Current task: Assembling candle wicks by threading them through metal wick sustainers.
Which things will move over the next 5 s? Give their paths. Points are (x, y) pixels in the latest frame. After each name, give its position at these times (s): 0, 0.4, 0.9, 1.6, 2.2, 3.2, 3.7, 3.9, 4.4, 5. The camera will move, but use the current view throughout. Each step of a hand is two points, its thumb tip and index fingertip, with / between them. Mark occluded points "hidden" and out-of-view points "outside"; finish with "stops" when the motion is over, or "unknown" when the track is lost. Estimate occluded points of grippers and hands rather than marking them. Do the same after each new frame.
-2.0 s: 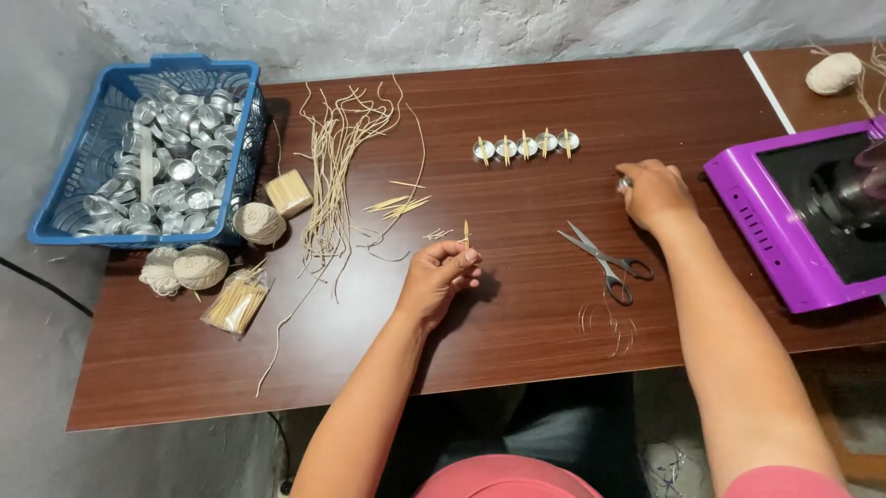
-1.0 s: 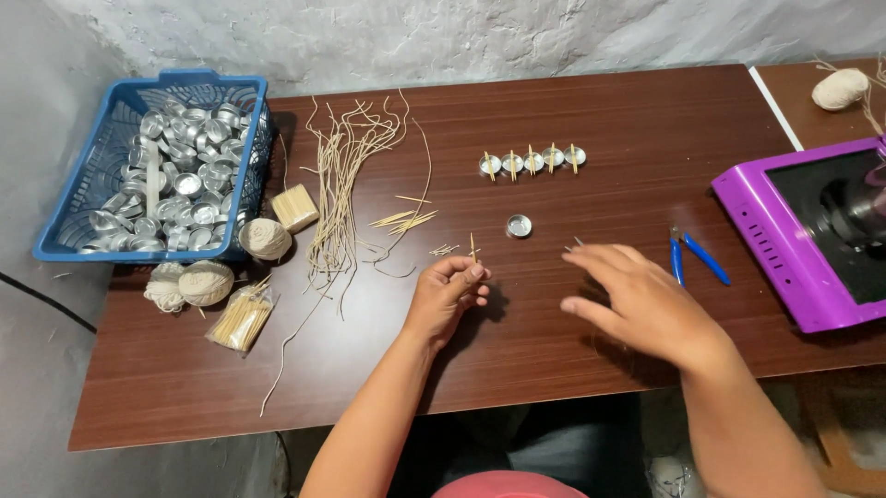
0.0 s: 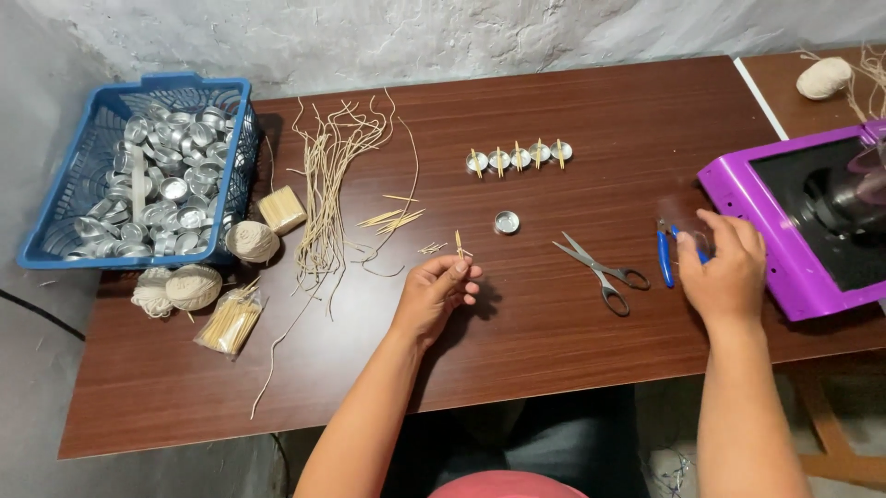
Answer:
aluminum tealight cup: (507, 221) (507, 221) (507, 221) (507, 221) (507, 221) (506, 221) (506, 222) (507, 222) (507, 222) (492, 206)
tied toothpick pair with wick: (460, 248) (469, 254) (487, 265) (472, 256) (511, 219) (505, 221) (505, 220) (505, 221) (506, 222) (490, 206)
left hand: (466, 265)/(471, 263) (473, 266)/(478, 267) (486, 282)/(490, 282) (478, 267)/(481, 264) (488, 276)/(488, 270) (492, 278)/(492, 272) (491, 279)/(490, 272) stops
right hand: (687, 237)/(700, 212) (595, 257)/(617, 218) (489, 265)/(482, 263) (475, 281)/(470, 279) (519, 238)/(514, 243) (512, 244)/(512, 224) (514, 238)/(514, 232) (513, 239)/(514, 231) (504, 242)/(521, 214) (486, 217)/(505, 188)

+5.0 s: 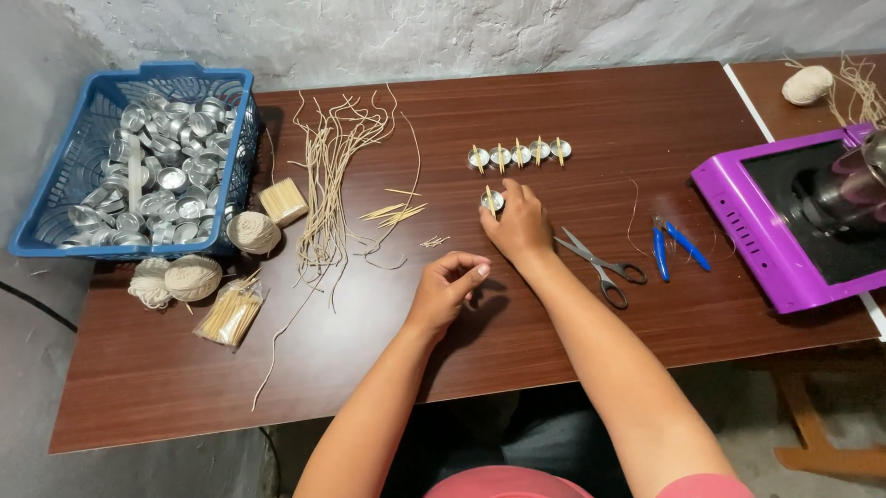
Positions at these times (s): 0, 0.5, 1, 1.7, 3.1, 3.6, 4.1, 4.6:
left hand: (489, 269)/(489, 263) (491, 272)/(490, 264) (488, 271)/(487, 263) (390, 219)/(387, 208) (362, 217)/(363, 222) (440, 234)/(444, 221) (449, 237)/(452, 223) (445, 239)/(444, 220)
right hand: (486, 212)/(506, 184) (481, 207)/(501, 180) (481, 222)/(511, 190) (459, 263)/(480, 261) (460, 254)/(456, 242) (467, 229)/(467, 193) (461, 233)/(456, 193) (462, 233)/(451, 214)

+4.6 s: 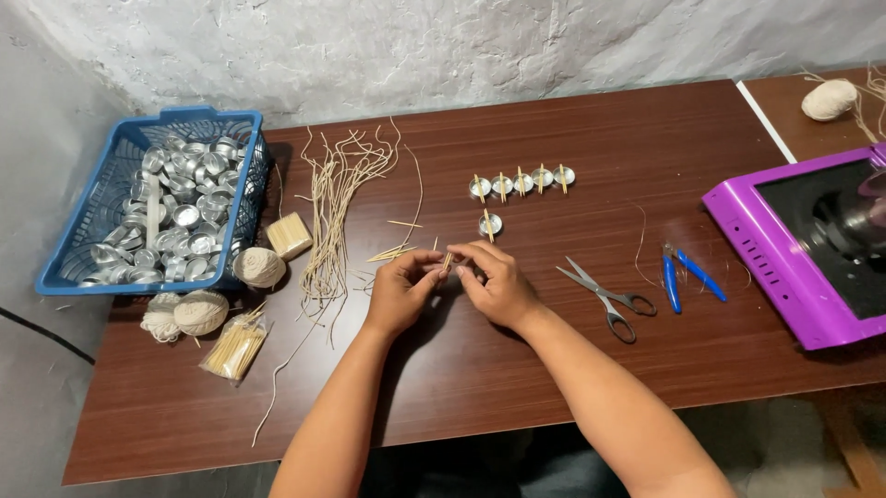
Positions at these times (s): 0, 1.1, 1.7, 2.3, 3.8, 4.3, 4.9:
pair of wooden toothpicks: (446, 266) (403, 248) (446, 273) stops
left hand: (445, 272)/(444, 253) (406, 249)/(398, 238) (447, 281)/(439, 266) (448, 280)/(446, 268) (444, 275)/(445, 270) (446, 278)/(450, 281) (446, 278)/(449, 282)
right hand: (461, 267)/(448, 248) (457, 265)/(461, 266) (459, 260)/(452, 256) (452, 264)/(445, 252) (451, 270)/(443, 263) (453, 272)/(446, 266) (452, 274)/(444, 257)

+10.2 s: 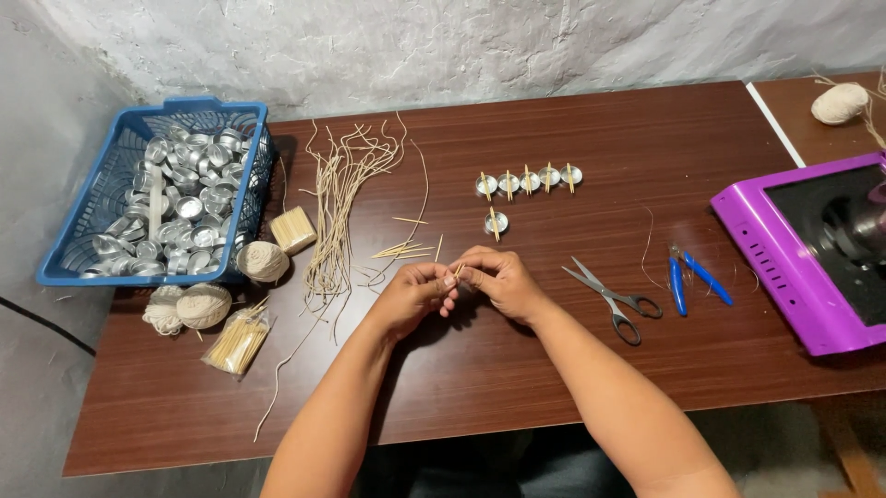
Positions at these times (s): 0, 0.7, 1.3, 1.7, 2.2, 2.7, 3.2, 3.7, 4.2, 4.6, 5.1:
pair of wooden toothpicks: (455, 275) (462, 273) (463, 277) (464, 276) (467, 270) (465, 265) (461, 263) (462, 262) (468, 265) (487, 284) (491, 288)
short wick piece: (455, 273) hidden hidden hidden hidden hidden hidden hidden hidden (490, 283) (494, 285)
thin thread strand: (648, 243) (648, 243) (648, 243) (648, 243) (648, 243) (648, 243) (648, 243) (610, 247) (576, 251) (546, 254) (558, 245)
left hand: (456, 278)/(457, 282) (462, 272)/(464, 279) (460, 275)/(472, 283) (465, 282)/(472, 285) (472, 274)/(475, 275) (463, 270)/(472, 284) (461, 265)/(467, 277) (463, 268)/(468, 279) (469, 271)/(474, 283) (488, 290)/(494, 291) (488, 292)/(494, 293)
right hand: (456, 269)/(448, 265) (461, 264)/(457, 267) (460, 264)/(455, 274) (465, 265)/(462, 273) (467, 259)/(464, 266) (465, 258)/(460, 263) (463, 262)/(458, 258) (619, 182)/(622, 161) (617, 203)/(608, 200) (516, 285)/(514, 280) (502, 293)/(499, 287)

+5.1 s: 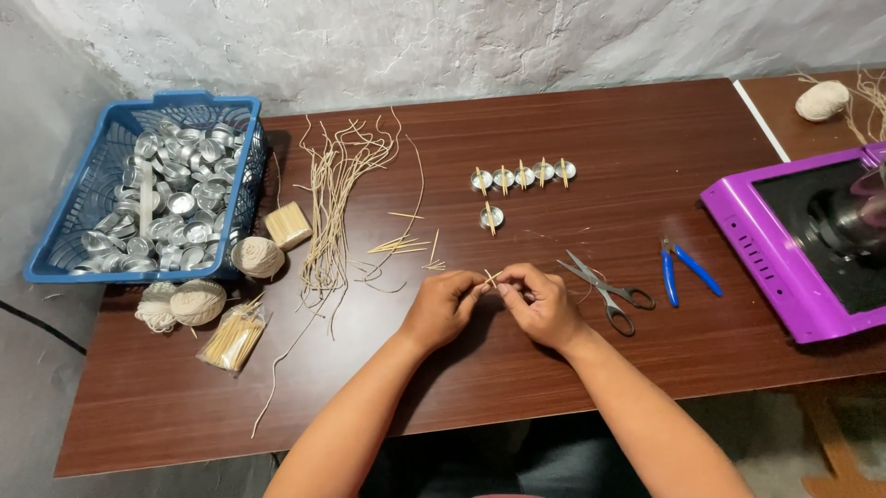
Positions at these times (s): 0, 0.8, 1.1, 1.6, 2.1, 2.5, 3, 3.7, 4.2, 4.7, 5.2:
pair of wooden toothpicks: (487, 281) (490, 285) (498, 287) (494, 287) (495, 286) (496, 286) (497, 286) (489, 284) (490, 294) (492, 316) (481, 283)
short wick piece: (490, 278) (490, 281) (495, 285) (494, 286) (495, 286) (497, 286) (498, 287) (492, 294) (488, 298) (484, 293) (480, 287)
thin thread strand: (554, 238) (541, 237) (550, 252) (553, 248) (560, 238) (559, 237) (558, 238) (560, 238) (577, 234) (582, 230) (588, 296)
left hand: (485, 285)/(491, 286) (480, 293)/(480, 298) (482, 298)/(488, 300) (492, 292)/(495, 294) (490, 295)/(495, 299) (492, 294)/(495, 294) (490, 291)/(498, 283) (484, 287)/(489, 286) (485, 296)/(488, 296) (485, 317)/(486, 320) (475, 285)/(479, 285)
right hand: (499, 286)/(495, 280) (501, 288)/(496, 278) (501, 289)/(496, 286) (502, 291)/(498, 293) (505, 293)/(502, 287) (507, 294)/(505, 292) (505, 295)/(503, 294) (505, 291)/(501, 285) (504, 295)/(499, 293) (496, 300)/(491, 301) (490, 293)/(484, 292)

